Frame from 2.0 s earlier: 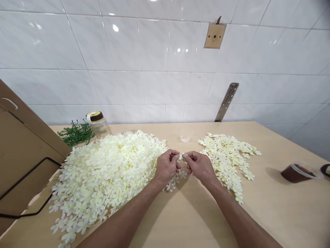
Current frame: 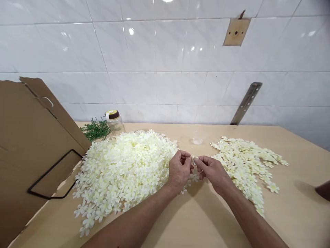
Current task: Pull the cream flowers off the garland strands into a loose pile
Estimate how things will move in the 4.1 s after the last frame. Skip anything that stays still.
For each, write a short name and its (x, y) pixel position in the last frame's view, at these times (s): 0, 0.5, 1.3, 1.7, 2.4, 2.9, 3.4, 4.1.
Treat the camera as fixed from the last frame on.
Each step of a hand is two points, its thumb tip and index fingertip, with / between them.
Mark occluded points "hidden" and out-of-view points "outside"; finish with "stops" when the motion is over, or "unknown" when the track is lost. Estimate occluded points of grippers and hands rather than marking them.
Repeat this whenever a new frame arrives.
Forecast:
left hand: (192, 158)/(190, 158) (193, 156)/(193, 163) (188, 153)/(189, 160) (188, 152)/(190, 161) (189, 154)/(188, 158) (185, 151)/(185, 154) (183, 149)/(183, 153) (193, 156)/(192, 161)

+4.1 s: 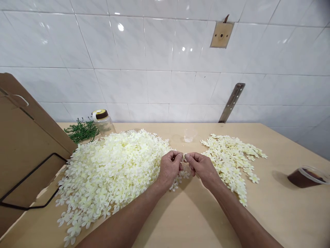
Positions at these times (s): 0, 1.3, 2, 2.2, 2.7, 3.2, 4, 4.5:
small cream flower: hidden (184, 159) (185, 157) (184, 157) (183, 155) (184, 156) (189, 155) (189, 153)
left hand: (183, 154)/(183, 159) (184, 154)/(183, 160) (184, 152)/(184, 160) (184, 153)/(184, 157) (182, 154)/(181, 155) (184, 154)/(183, 157) (184, 151)/(184, 155) (190, 156)/(182, 152)
right hand: (185, 156)/(186, 162) (185, 158)/(187, 167) (188, 154)/(187, 165) (187, 155)/(186, 163) (186, 156)/(188, 156) (186, 157)/(184, 157) (192, 152)/(191, 158) (190, 152)/(189, 156)

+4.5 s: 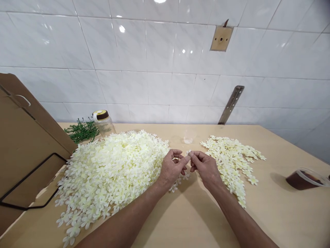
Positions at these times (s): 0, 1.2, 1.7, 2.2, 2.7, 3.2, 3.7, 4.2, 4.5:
small cream flower: (188, 154) (194, 151) hidden hidden hidden hidden hidden hidden hidden
left hand: (189, 157)/(182, 153) (180, 153)/(179, 158) (174, 148)/(174, 152) (185, 155)/(183, 159) (184, 156)/(182, 160) (183, 154)/(182, 160) (183, 153)/(182, 159) (183, 153)/(184, 159) (187, 156)/(185, 162)
right hand: (190, 154)/(189, 157) (196, 151)/(195, 155) (181, 163)/(179, 160) (188, 156)/(185, 161) (187, 156)/(188, 167) stops

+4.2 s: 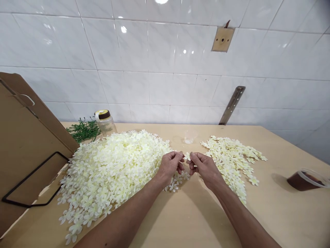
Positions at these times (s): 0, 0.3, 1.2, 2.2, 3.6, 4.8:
right hand: (191, 153)/(190, 163) (190, 155)/(190, 166) (187, 158)/(185, 160) stops

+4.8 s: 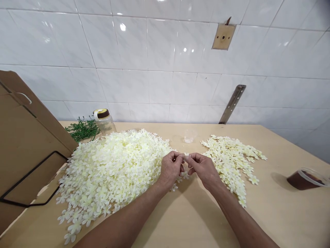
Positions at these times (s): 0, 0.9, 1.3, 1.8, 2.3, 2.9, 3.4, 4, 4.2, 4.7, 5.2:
small cream flower: (186, 156) (185, 154) (186, 154) (187, 154) (186, 156) (187, 156) (194, 149) hidden hidden hidden hidden
left hand: (184, 156)/(183, 159) (188, 155)/(185, 157) (186, 154)/(185, 157) (186, 154)/(185, 159) (185, 154)/(184, 158) (186, 156)/(185, 160) (178, 149)/(177, 152) (179, 148)/(179, 153) (185, 153)/(184, 157) (188, 156)/(185, 160) (186, 153)/(185, 159)
right hand: (185, 157)/(187, 162) (189, 153)/(187, 162) (189, 153)/(187, 161) (192, 151)/(191, 163) (188, 158)/(185, 154) (191, 153)/(190, 157) (197, 150)/(194, 153) (184, 160)/(183, 156) (190, 153)/(186, 157) (190, 155)/(191, 163) (191, 155)/(190, 164)

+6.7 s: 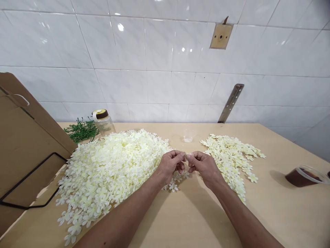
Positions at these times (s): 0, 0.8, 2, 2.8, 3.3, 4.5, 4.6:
left hand: (186, 154)/(185, 159) (186, 155)/(185, 157) (186, 159)/(184, 156) (187, 157)/(186, 157) (187, 156)/(186, 160) (179, 148)/(176, 153) (177, 147)/(175, 150)

